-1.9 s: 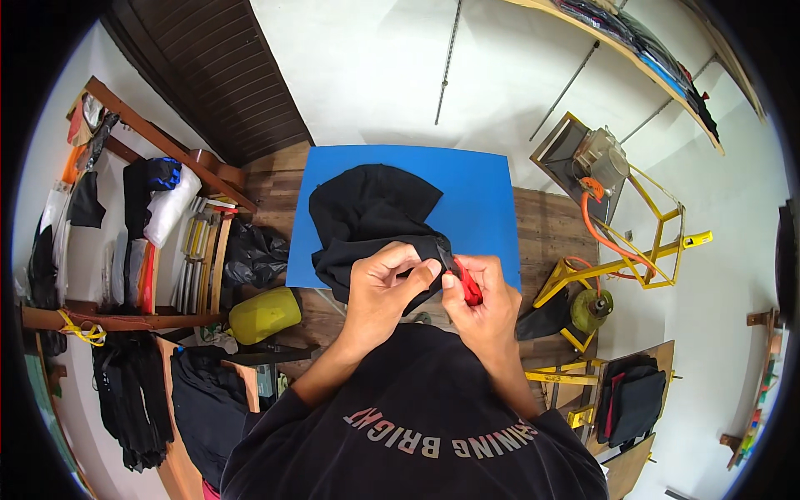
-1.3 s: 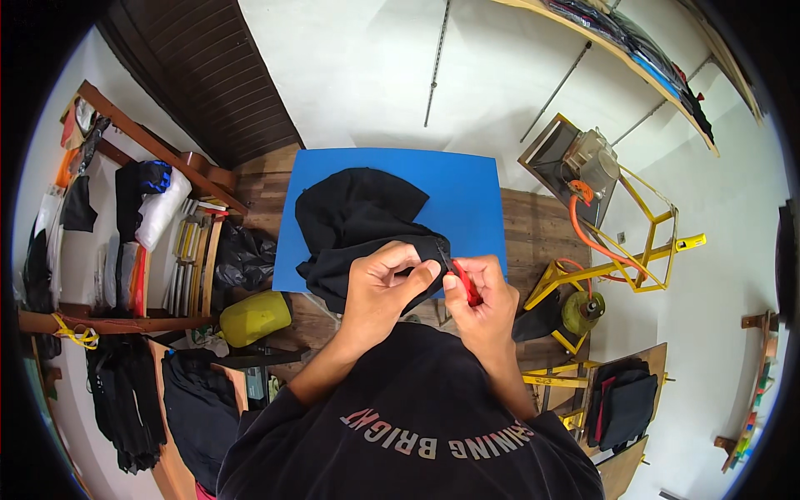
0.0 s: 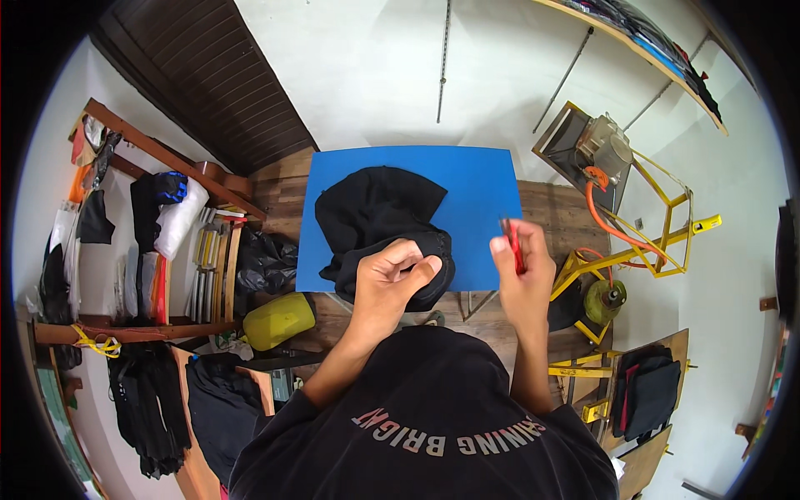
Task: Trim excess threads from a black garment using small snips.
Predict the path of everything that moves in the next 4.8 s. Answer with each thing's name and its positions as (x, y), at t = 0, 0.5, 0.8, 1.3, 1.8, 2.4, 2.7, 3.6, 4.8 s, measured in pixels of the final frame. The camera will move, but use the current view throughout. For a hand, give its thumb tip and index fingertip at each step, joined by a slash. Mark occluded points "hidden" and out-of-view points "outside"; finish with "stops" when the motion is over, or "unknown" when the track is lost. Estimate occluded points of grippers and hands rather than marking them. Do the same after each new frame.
black garment: (379, 225) (379, 220) (375, 216) (373, 218) (372, 226) (374, 223) (356, 213) (334, 169) (338, 175)
red-handled thread snips: (514, 244) (472, 257) (476, 246) (474, 244) (467, 257) (464, 254) (450, 246) (404, 193) (397, 199)
left hand: (439, 262)/(418, 279) (432, 251)/(413, 271) (437, 246)/(421, 265) (441, 251)/(421, 269) (435, 265)/(419, 281) (436, 261)/(416, 276) (424, 250)/(401, 265) (365, 190)/(368, 196) (369, 205)/(359, 214)
right hand: (494, 238)/(507, 230) (454, 265)/(475, 248) (459, 253)/(479, 239) (461, 253)/(479, 236) (452, 265)/(474, 252) (451, 264)/(470, 246) (435, 253)/(453, 238) (387, 201)/(404, 188) (382, 203)/(400, 194)

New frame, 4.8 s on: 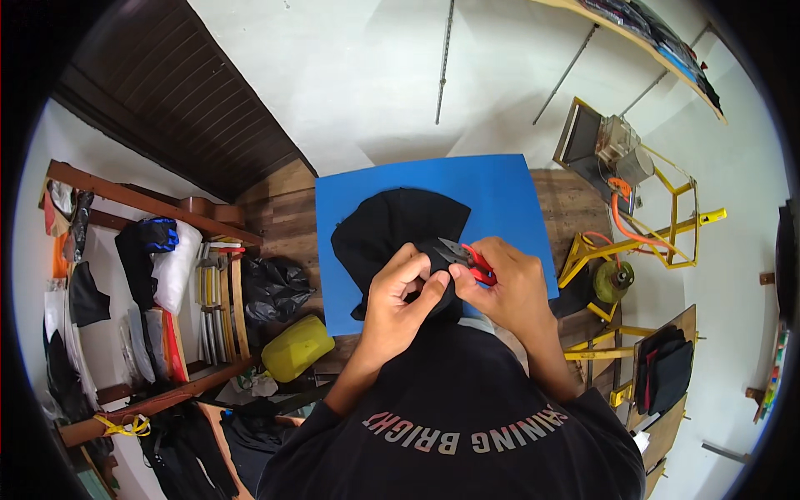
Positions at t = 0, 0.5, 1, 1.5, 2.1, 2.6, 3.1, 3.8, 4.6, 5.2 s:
black garment: (398, 237) (400, 237) (398, 235) (403, 239) (397, 244) (396, 240) (395, 237) (392, 238) (397, 246) (396, 254)
red-handled thread snips: (472, 262) (479, 266) (489, 240) (512, 235) (466, 282) (461, 277) (466, 271) (460, 271) (473, 280) (478, 291)
left hand: (444, 274)/(432, 284) (437, 275)/(446, 259) (437, 276)/(421, 281) (438, 280)/(445, 271) (439, 288)/(437, 278) (437, 284)/(421, 285) (430, 267)/(432, 267) (423, 279)/(437, 261) (438, 279)/(434, 286) (450, 291)/(448, 293)
right hand: (457, 268)/(473, 256) (463, 274)/(480, 259) (460, 247)/(472, 243) (489, 233)/(503, 238) (452, 291)/(475, 280) (448, 286)/(473, 278) (446, 284)/(469, 271) (444, 280)/(468, 272) (454, 289)/(481, 284) (459, 296)/(484, 295)

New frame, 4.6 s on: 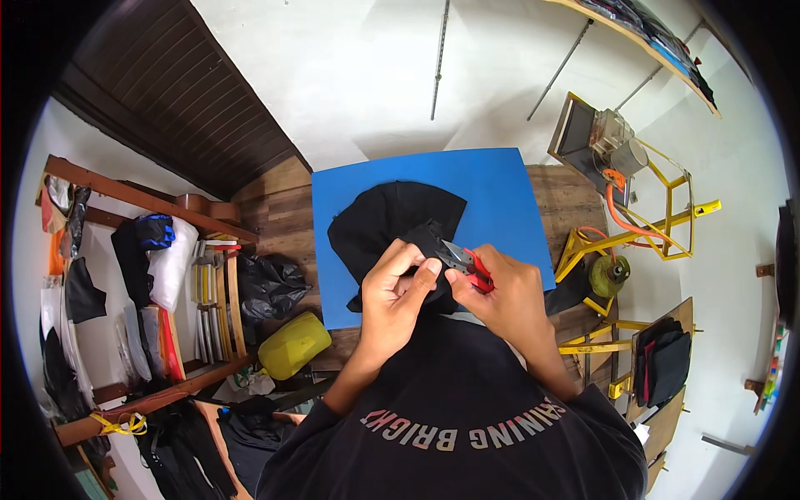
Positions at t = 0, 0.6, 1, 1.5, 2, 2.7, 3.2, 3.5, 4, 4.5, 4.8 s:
black garment: (394, 231) (394, 239) (392, 234) (391, 223) (391, 223) (353, 254) (354, 256) (369, 235) (390, 234) (397, 239) (397, 240)
red-handled thread snips: (470, 265) (475, 275) (475, 266) (468, 254) (467, 249) (474, 252) (478, 254) (468, 248) (472, 266) (480, 278) (475, 278)
left hand: (435, 263)/(431, 271) (447, 275)/(445, 278) (448, 270)/(445, 274) (445, 255)/(442, 260) (442, 251)/(440, 252) (424, 236)/(419, 253) (438, 239)/(431, 239) (428, 229)/(428, 225) (439, 257)/(433, 260) (440, 266)/(427, 277) (440, 271)/(427, 278)
right hand: (452, 273)/(478, 268) (457, 280)/(481, 280) (459, 271)/(482, 281) (452, 257)/(474, 269) (452, 255)/(475, 267) (451, 252)/(471, 263) (459, 255)/(479, 262) (450, 251)/(476, 256) (453, 274)/(478, 271) (459, 289)/(489, 284) (456, 286)/(485, 285)

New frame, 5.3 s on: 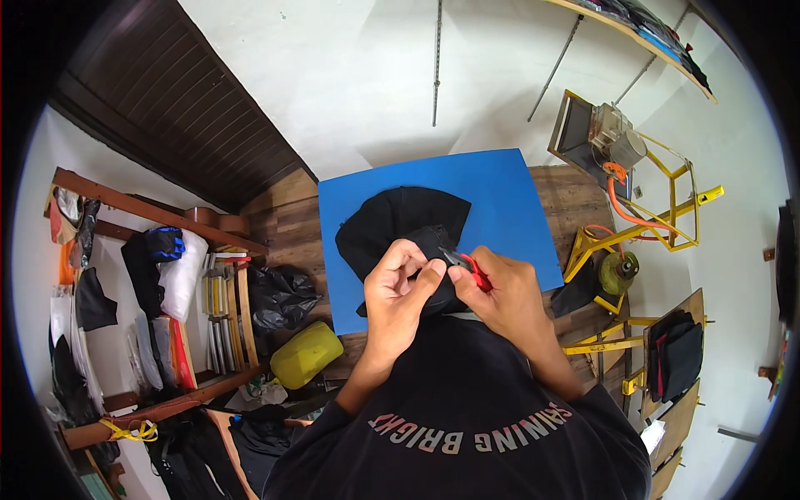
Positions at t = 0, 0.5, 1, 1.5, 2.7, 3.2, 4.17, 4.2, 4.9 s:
black garment: (399, 232) (398, 229) (398, 226) (400, 223) (398, 225) (395, 229) (394, 218) (396, 213) (408, 218)
red-handled thread snips: (470, 267) (465, 263) (505, 225) (487, 253) (482, 253) (478, 260) (509, 205) (504, 213) (476, 229)
left hand: (439, 265)/(425, 271) (435, 262)/(422, 266) (432, 256)/(418, 262) (431, 244)/(433, 238) (442, 255)/(436, 251) (448, 261)/(443, 263) (453, 239)/(437, 229) (456, 242)/(441, 227) (431, 250)/(431, 231)
right hand: (453, 274)/(480, 275) (446, 271)/(475, 273) (494, 232)/(501, 250) (469, 263)/(484, 251) (463, 264)/(489, 256) (462, 269)/(485, 258) (517, 204)/(495, 205) (507, 213)/(489, 212) (445, 237)/(455, 224)

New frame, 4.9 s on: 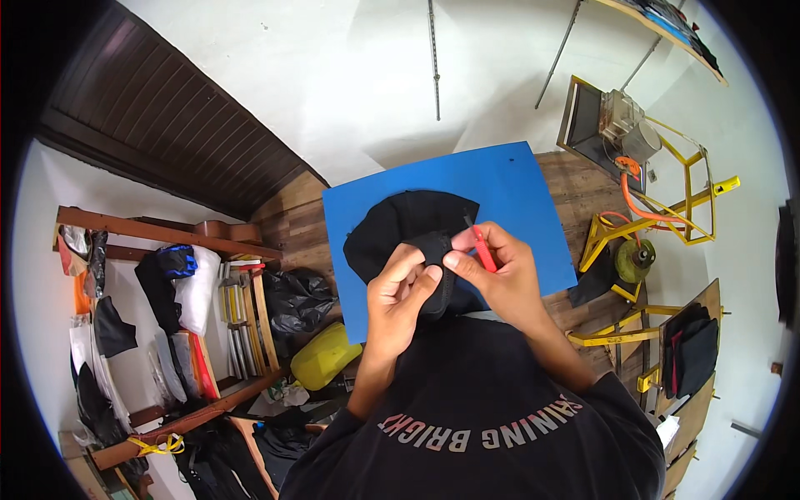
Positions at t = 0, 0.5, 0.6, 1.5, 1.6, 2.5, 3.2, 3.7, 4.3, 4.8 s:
black garment: (409, 239) (408, 247) (409, 248) (398, 249) (395, 248) (383, 252) stops
red-handled thread snips: (481, 247) (501, 255) (493, 259) (503, 239) (485, 245) (482, 272) (478, 284) (474, 280) (487, 276) (493, 275)
left hand: (435, 271)/(434, 250) (435, 285)/(433, 244) (433, 288)/(431, 246) (431, 287)/(420, 236) (432, 279)/(418, 226) (427, 253)/(440, 255) (446, 273)/(453, 271) (449, 274)/(456, 271) (442, 269)/(450, 266) (438, 276)/(443, 269)
right hand: (448, 258)/(458, 243) (461, 272)/(479, 250) (454, 279)/(474, 256) (468, 249)/(482, 239) (453, 260)/(468, 248) (464, 282)/(480, 274) (461, 293)/(479, 291) (457, 287)/(477, 287) (468, 286)/(488, 286) (481, 288)/(487, 265)

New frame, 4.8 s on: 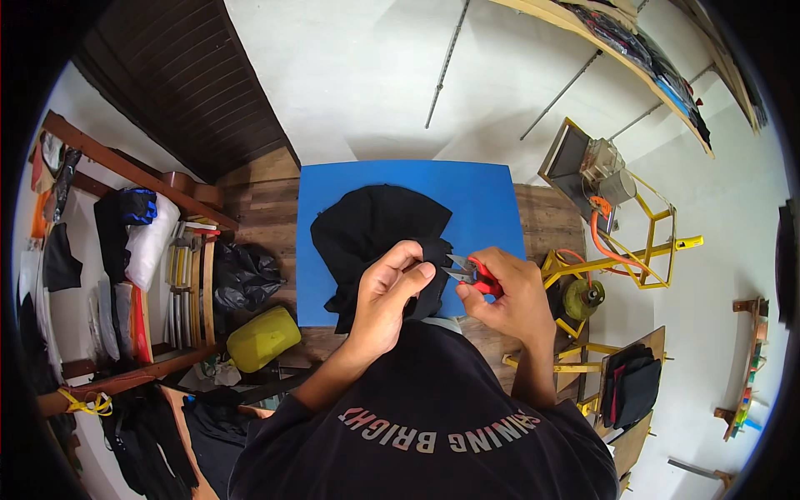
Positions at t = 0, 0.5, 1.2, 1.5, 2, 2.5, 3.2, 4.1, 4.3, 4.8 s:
black garment: (376, 237) (376, 234) (379, 230) (379, 228) (383, 232) (382, 238) (384, 244) (389, 235) stops
red-handled thread snips: (478, 276) (471, 277) (466, 276) (461, 276) (471, 270) (469, 288) (468, 289) (473, 279) stops
left hand: (429, 266)/(434, 261) (420, 256)/(426, 255) (417, 249)/(416, 250) (416, 248)/(414, 252) (431, 261)/(426, 254) (433, 277)/(423, 260) (440, 284)/(429, 269) (443, 273)/(436, 258) stops
right hand: (464, 287)/(474, 266) (454, 290)/(470, 273) (451, 284)/(466, 272) (450, 284)/(465, 269) (443, 264)/(453, 262) (448, 295)/(466, 286) (453, 293)/(473, 296) (456, 285)/(475, 281) stops

